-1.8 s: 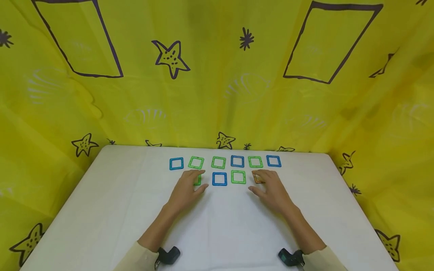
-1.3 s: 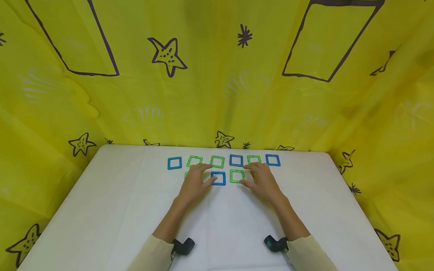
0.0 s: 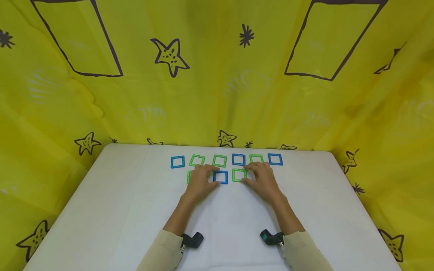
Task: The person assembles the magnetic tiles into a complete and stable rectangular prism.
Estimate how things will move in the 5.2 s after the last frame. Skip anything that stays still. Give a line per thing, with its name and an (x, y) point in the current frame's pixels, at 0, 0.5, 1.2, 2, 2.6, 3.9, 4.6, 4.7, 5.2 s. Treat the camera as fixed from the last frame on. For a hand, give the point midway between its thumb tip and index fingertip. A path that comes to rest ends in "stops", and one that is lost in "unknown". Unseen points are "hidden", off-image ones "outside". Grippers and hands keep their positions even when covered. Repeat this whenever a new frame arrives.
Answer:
left hand: (223, 176) (223, 178) (222, 178) (224, 179) (222, 175) (200, 179) (200, 177) stops

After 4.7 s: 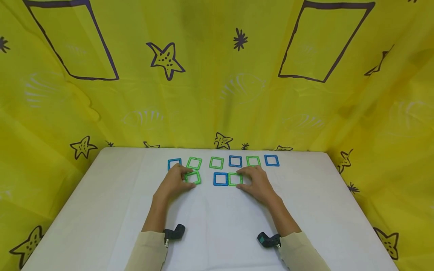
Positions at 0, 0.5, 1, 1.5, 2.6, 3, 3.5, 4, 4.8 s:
green square magnetic tile: (193, 178) (195, 176) (199, 174) (206, 174) (213, 176) stops
left hand: (197, 179) (199, 177) (203, 176) (210, 175) (217, 177) stops
right hand: (239, 180) (239, 180) (239, 180) (239, 180) (238, 180) (238, 180) (230, 182) (229, 184) (230, 181)

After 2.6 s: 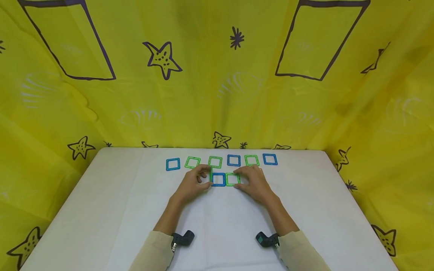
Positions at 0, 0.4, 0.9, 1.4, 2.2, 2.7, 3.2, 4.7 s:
right hand: (237, 179) (237, 179) (229, 182) (228, 183) (229, 180) stops

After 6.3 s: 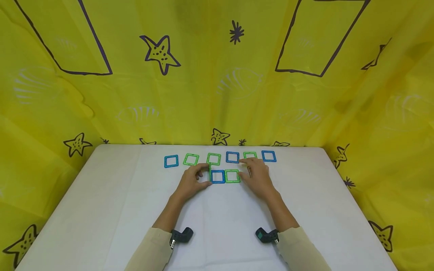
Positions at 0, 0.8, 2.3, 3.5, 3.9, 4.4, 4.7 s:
orange square magnetic tile: hidden (256, 172) (251, 167) (231, 173) (225, 175) (220, 177) (219, 177)
right hand: (241, 167) (259, 171) (260, 164) (239, 171) (234, 173) (229, 176) (228, 176)

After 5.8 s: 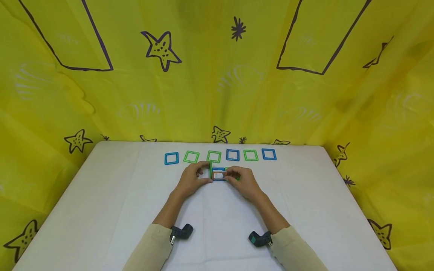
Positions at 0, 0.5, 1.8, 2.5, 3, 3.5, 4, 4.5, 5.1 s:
blue square magnetic tile: (269, 154) (269, 154) (269, 154) (268, 160) (269, 161) (270, 160) (269, 162) (266, 163) (249, 168)
right hand: (227, 176) (227, 177) (262, 159) (268, 163) (276, 159) (277, 161) (279, 163) (275, 165) (259, 169)

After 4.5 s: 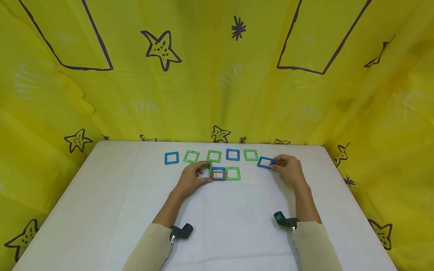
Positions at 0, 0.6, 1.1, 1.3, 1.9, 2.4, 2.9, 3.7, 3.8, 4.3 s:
blue square magnetic tile: (266, 163) (249, 168) (241, 170) (240, 172) (234, 175) stops
right hand: (275, 164) (259, 169) (251, 172) (250, 173) (244, 175) (244, 176) (240, 177) (236, 179) stops

